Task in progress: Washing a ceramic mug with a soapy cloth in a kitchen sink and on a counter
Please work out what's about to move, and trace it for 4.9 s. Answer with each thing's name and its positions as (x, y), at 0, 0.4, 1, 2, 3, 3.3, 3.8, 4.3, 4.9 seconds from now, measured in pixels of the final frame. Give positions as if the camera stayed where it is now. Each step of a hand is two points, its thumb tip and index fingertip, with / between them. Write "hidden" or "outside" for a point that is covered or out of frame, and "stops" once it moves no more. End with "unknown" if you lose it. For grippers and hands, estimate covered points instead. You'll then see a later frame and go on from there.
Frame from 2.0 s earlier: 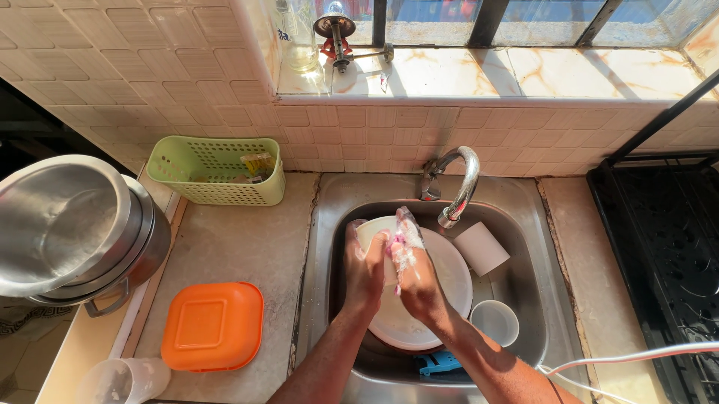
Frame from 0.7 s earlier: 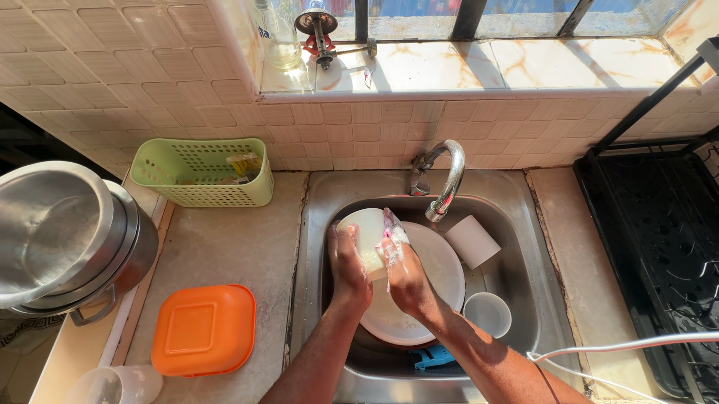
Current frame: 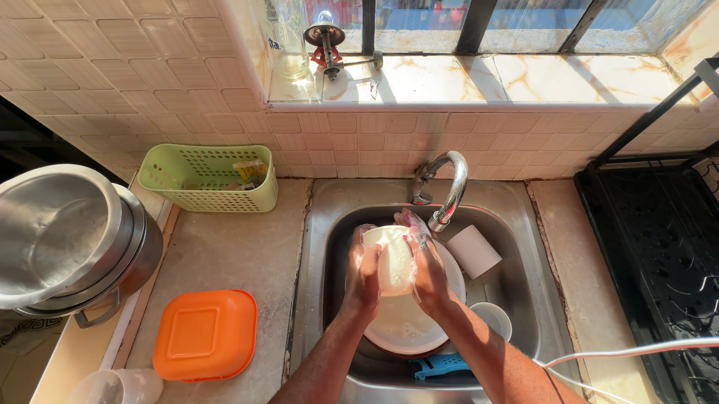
cream ceramic mug: (391, 259) (366, 248) (391, 261) (388, 261) (398, 250) (402, 248) (392, 248) (394, 248) (382, 248)
pink soapy cloth: (416, 240) (388, 244) (417, 245) (409, 267) (420, 263) (424, 261) (416, 239) (419, 235) (405, 243)
left hand: (388, 244)/(388, 234) (356, 238)/(362, 230) (386, 245)/(386, 231) (375, 245)/(380, 230) (384, 240)/(376, 219) (381, 233)/(392, 227) (381, 224)/(397, 231) (404, 246)/(375, 229) (385, 236)/(368, 219)
right hand: (409, 229)/(401, 220) (387, 255)/(378, 232) (413, 232)/(401, 212) (410, 236)/(399, 217) (414, 255)/(421, 232) (412, 224)/(412, 212) (407, 237)/(406, 217) (417, 230)/(412, 226) (401, 234)/(400, 223)

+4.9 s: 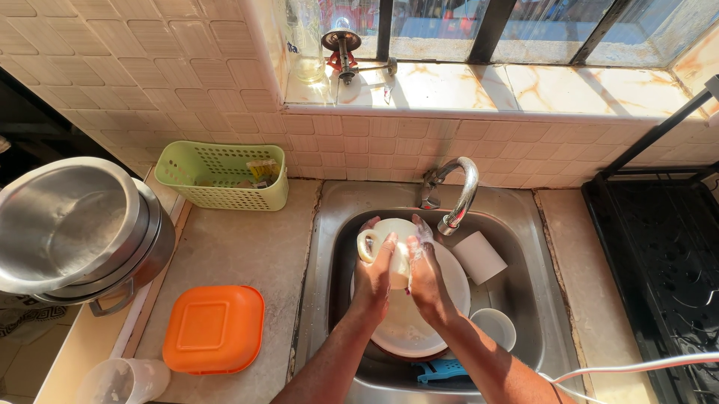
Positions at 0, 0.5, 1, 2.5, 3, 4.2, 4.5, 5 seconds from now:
cream ceramic mug: (392, 249) (402, 255) (387, 252) (395, 264) (372, 253) (376, 257) (375, 260) (379, 252)
pink soapy cloth: (415, 245) (416, 239) (407, 251) (424, 241) (410, 249) (398, 264) (396, 268) (400, 257)
left hand: (396, 237)/(379, 220) (405, 242)/(405, 228) (379, 241)/(377, 227) (385, 235)/(390, 238) (354, 236)/(360, 241) (350, 214)/(358, 238) (355, 220)/(364, 224) (363, 224)/(370, 235)
right hand: (411, 235)/(410, 225) (413, 232)/(405, 226) (412, 245)/(406, 229) (414, 227)/(411, 244) (384, 255)/(396, 242) (368, 289)/(364, 283) (382, 261)/(377, 268) (390, 286)/(390, 290)

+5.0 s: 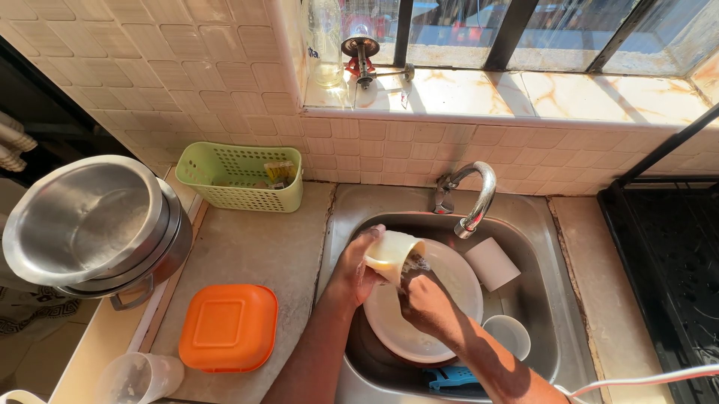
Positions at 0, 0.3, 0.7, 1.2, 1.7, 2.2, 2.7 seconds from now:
cream ceramic mug: (393, 256) (400, 253) (400, 248) (402, 247) (406, 249) (391, 263) (390, 260)
left hand: (379, 227)/(386, 238) (393, 238)/(392, 223) (386, 229)/(388, 219) (389, 221)/(389, 216) (385, 221)/(387, 215) (378, 231)/(385, 244) (369, 226)/(377, 229)
right hand: (403, 290)/(403, 295) (401, 288)/(384, 254) (390, 266)/(378, 263) (398, 267)/(396, 270) (403, 259)/(400, 252) (401, 297)/(392, 297) (395, 284)/(389, 267)

